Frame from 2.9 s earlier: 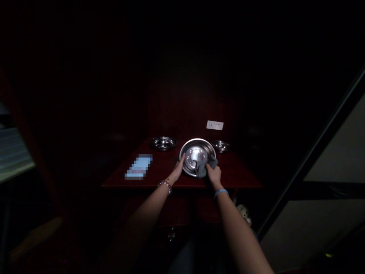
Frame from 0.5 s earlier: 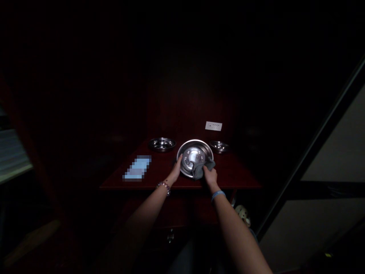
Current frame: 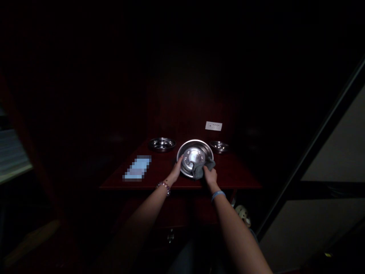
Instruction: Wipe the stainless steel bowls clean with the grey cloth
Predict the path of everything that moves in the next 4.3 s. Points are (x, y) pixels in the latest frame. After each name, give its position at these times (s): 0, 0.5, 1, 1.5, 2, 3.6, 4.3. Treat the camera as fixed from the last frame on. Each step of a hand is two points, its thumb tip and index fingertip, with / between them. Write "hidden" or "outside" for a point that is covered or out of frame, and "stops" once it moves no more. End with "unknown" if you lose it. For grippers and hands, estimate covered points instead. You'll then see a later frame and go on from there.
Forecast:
grey cloth: (203, 169) (203, 169) (203, 169) (203, 168) (204, 169) (203, 168) (211, 166)
right hand: (205, 167)/(204, 168) (205, 167)/(204, 168) (204, 167)/(204, 168) (204, 168)/(203, 168) (204, 168)/(203, 168) (204, 166)/(203, 164) (214, 161)/(216, 163)

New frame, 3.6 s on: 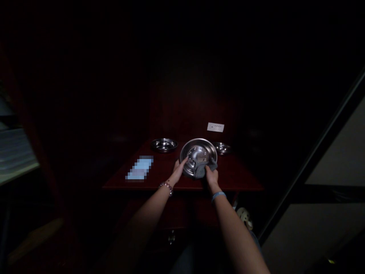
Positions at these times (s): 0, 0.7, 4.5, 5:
grey cloth: (205, 169) (213, 167) (212, 168) (205, 168)
left hand: (188, 158)/(188, 157) (190, 159)/(191, 161) (195, 163)/(194, 156) (196, 169)/(198, 167)
right hand: (206, 167)/(205, 166) (216, 162)/(218, 165) (211, 163)/(210, 165) (205, 162)/(205, 164)

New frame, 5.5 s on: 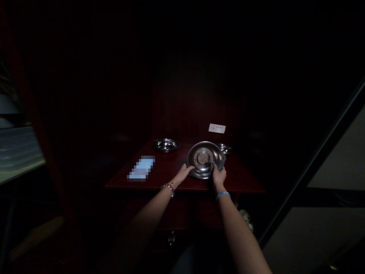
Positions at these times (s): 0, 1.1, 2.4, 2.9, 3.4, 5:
grey cloth: (218, 164) hidden (213, 173) (214, 170) (214, 167) hidden
left hand: (195, 166)/(196, 163) (198, 168)/(198, 161) (201, 170)/(196, 158) (193, 164)/(194, 159) (189, 159)/(190, 159) (185, 157)/(189, 158)

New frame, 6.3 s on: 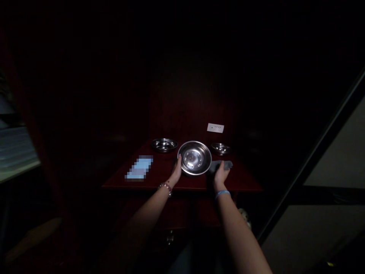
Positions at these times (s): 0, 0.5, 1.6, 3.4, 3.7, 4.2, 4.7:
grey cloth: (220, 166) (206, 160) (189, 168) (204, 169) (203, 169) (197, 166) hidden
left hand: (180, 155)/(183, 153) (184, 156)/(187, 157) (180, 155)/(184, 158) (179, 155)/(183, 161) (178, 155)/(183, 156) (186, 158)/(186, 154) (184, 156)/(187, 157)
right hand: (225, 162)/(223, 162) (201, 171)/(200, 157) (191, 166)/(188, 167) (198, 182)/(195, 172) (204, 174)/(197, 171) (198, 171)/(194, 167) unknown

